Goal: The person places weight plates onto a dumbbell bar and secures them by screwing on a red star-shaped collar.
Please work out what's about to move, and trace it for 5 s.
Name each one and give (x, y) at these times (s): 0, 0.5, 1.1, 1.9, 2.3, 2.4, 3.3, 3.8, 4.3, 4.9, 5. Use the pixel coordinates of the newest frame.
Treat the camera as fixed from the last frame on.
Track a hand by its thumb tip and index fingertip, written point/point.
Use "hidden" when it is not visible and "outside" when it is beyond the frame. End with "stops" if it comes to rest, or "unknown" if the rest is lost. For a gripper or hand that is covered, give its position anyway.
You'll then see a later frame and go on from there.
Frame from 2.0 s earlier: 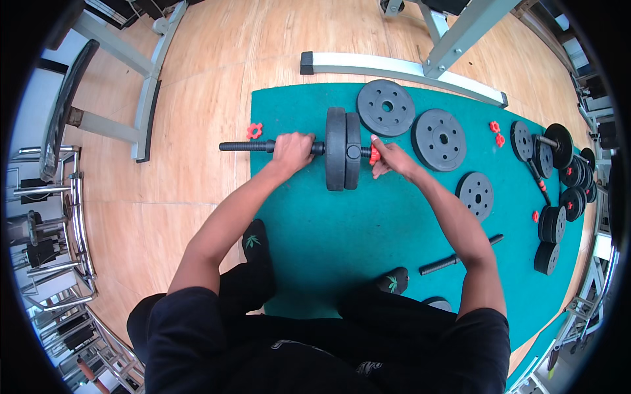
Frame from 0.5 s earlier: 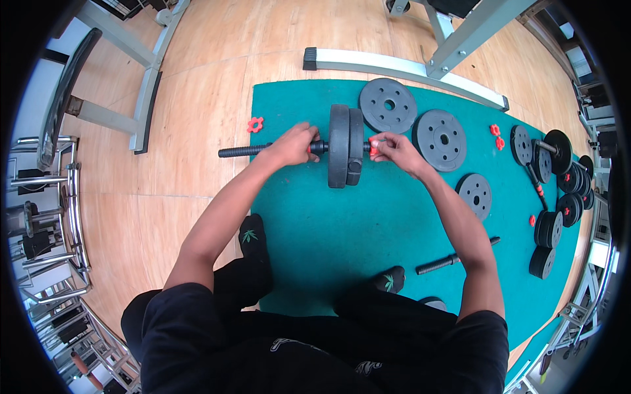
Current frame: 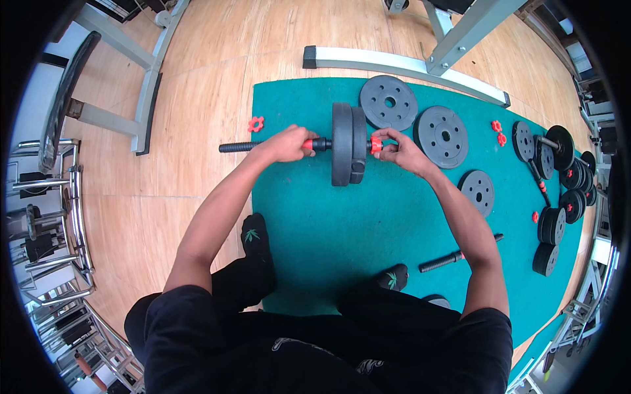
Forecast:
dumbbell bar with gray plates: (315, 145) (315, 144) (316, 146) (317, 148) (313, 147) (314, 149) (306, 157) (316, 155) (317, 153) (308, 160) (309, 162)
red star-shaped collar: (376, 146) (373, 146) (370, 148) (373, 144) (369, 144) (369, 145) (363, 143) (374, 149) (372, 150) (364, 145) (363, 145)
left hand: (310, 155)/(316, 139) (311, 148)/(315, 137) (313, 151)/(315, 133) (315, 156)/(309, 140) (320, 162)/(309, 152) (317, 162)/(307, 151) (313, 163)/(307, 156) (316, 163)/(309, 157) stops
right hand: (375, 148)/(374, 138) (371, 144)/(370, 137) (366, 136)/(369, 144) (370, 135)/(369, 136) (373, 143)/(371, 140) (372, 142)/(371, 142) (372, 154)/(367, 133) (370, 152)/(369, 142) (371, 152)/(370, 143) (366, 148)/(366, 140) (365, 146)/(367, 143)

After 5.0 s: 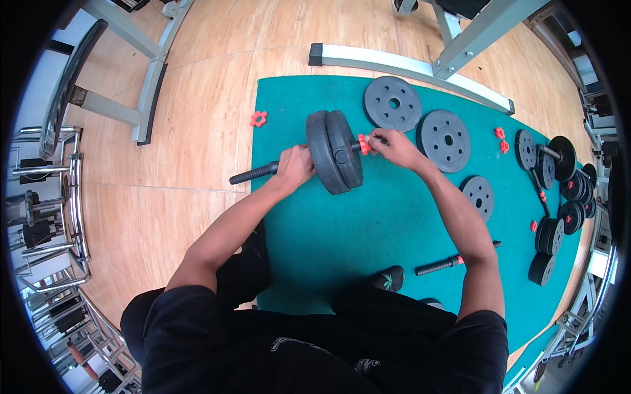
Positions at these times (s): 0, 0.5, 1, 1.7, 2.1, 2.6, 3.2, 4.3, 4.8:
red star-shaped collar: (364, 145) (362, 147) (376, 150) (374, 152) (372, 151) (371, 149) (369, 148) stops
left hand: (314, 163)/(310, 158) (307, 166)/(305, 160) (323, 162)/(323, 151) (322, 163)/(325, 147) (321, 162)/(323, 146) (321, 161)/(321, 144) (319, 160)/(320, 145) stops
right hand: (366, 146)/(368, 143) (364, 151)/(365, 143) (371, 144)/(370, 145) (374, 140)/(373, 138) (381, 136)/(368, 142) (381, 140)/(369, 144) (384, 144)/(369, 136) (365, 155)/(363, 147) (369, 149)/(364, 139)

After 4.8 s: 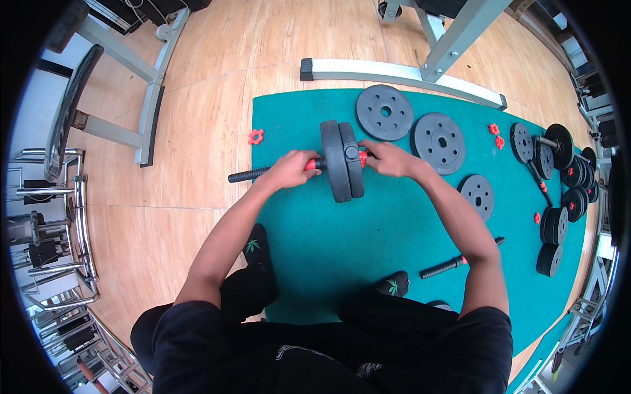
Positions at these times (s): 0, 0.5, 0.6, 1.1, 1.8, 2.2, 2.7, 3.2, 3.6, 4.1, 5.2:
dumbbell bar with gray plates: (311, 164) (323, 161) (318, 163) (313, 165) (315, 159) (319, 157) (318, 157) (320, 158) (315, 157) (318, 151) (358, 150)
red star-shaped collar: (363, 159) hidden hidden hidden hidden hidden hidden hidden hidden (359, 144) hidden
left hand: (317, 173)/(317, 160) (318, 168)/(315, 161) (316, 169)/(314, 161) (314, 176)/(307, 176) (316, 167)/(311, 161) (321, 163)/(318, 158) (318, 160)/(316, 159) (319, 156)/(318, 156) (316, 155)/(313, 155) (320, 156)/(315, 150) (394, 163)/(393, 148)
right hand: (367, 159)/(361, 150) (365, 180)/(366, 171) (359, 188)/(361, 181) (362, 174)/(363, 160) (364, 165)/(363, 152) (367, 157)/(366, 154) (362, 160)/(364, 152) (364, 158)/(365, 148) (358, 156)/(359, 145) (363, 146)/(359, 128) (387, 169)/(393, 159)

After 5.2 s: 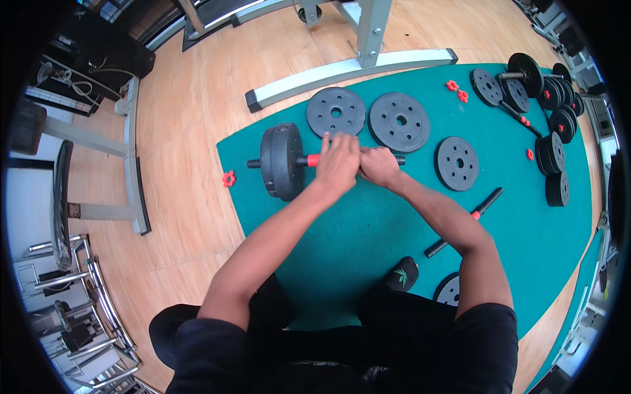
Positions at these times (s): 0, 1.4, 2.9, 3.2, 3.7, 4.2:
dumbbell bar with gray plates: (320, 161) (310, 149) (319, 164) stops
large gray weight plate: (399, 121) (426, 121) (358, 158) stops
left hand: (356, 161)/(350, 146) (324, 153)/(318, 150) (335, 165)/(330, 161) stops
right hand: (355, 168)/(358, 156) (428, 114)/(437, 98) (352, 151)/(371, 126) (365, 135)/(370, 127) (442, 151)/(459, 145) (439, 144)/(453, 146)

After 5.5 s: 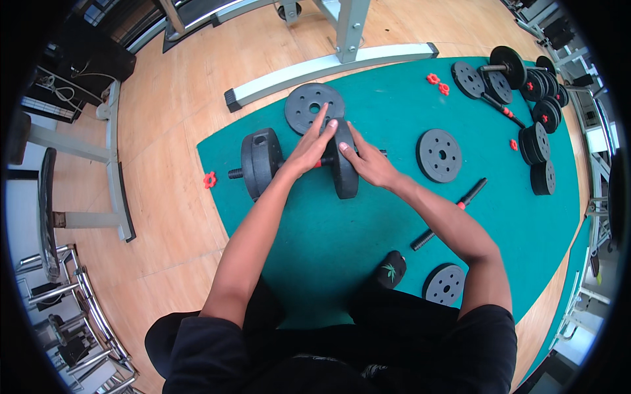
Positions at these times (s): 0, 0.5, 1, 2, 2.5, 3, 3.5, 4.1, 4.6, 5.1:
large gray weight plate: (342, 159) (344, 157) (345, 155) (338, 157) (346, 158) (334, 162) (327, 161) (389, 174) (389, 174) (354, 153)
small gray weight plate: (440, 156) (438, 155) (426, 141) (358, 159) (356, 158) stops
red star-shaped collar: (210, 179) (210, 179) (210, 179) (210, 179) (210, 179) (210, 179) (212, 177) (327, 116) (408, 145) (384, 157)
left hand: (339, 128)/(324, 107) (350, 139)/(339, 117) (355, 140)/(342, 118) (349, 139)/(338, 118) (347, 136)/(339, 117) (312, 116)/(312, 106) (215, 181)/(211, 171) (317, 132)/(308, 102) (315, 181)/(318, 124) (310, 168)/(305, 161)
right hand: (340, 148)/(351, 125) (413, 167)/(429, 139) (418, 153)/(434, 133) (372, 146)/(360, 133) (374, 160)/(369, 143) (338, 157)/(350, 125) (331, 154)/(336, 128) (314, 133)/(320, 99) (406, 144)/(403, 137) (389, 160)/(382, 149)

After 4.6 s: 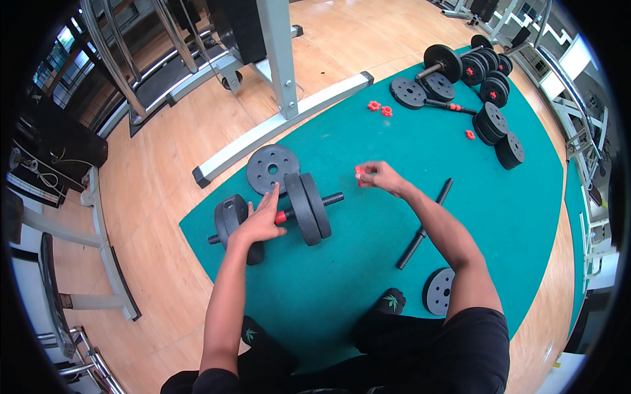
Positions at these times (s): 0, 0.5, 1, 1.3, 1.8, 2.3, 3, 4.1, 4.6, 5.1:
large gray weight plate: (302, 210) (294, 206) (296, 207) (294, 206) (294, 206) (293, 205) (289, 205) (283, 210) stops
red star-shaped collar: (360, 176) (342, 195) (340, 196) (339, 195) (334, 196) (333, 197) (333, 196) (331, 196) (331, 194) (327, 196)
left hand: (285, 235)/(274, 183) (280, 224)/(274, 219) (278, 224)/(273, 221) (277, 223)/(274, 220) (275, 223)/(272, 220) (275, 223)/(272, 220) (283, 222)/(279, 215) (290, 221)/(288, 217) (247, 179)/(251, 174) (209, 223)/(210, 238)
right hand: (359, 176)/(356, 170) (348, 196)/(339, 188) (346, 189)/(345, 200) (354, 194)/(346, 202) (351, 199)/(340, 202) (345, 202)/(334, 192) (336, 212)/(326, 191) (329, 192)/(330, 188) (330, 206)/(325, 189) (324, 192)/(322, 185)

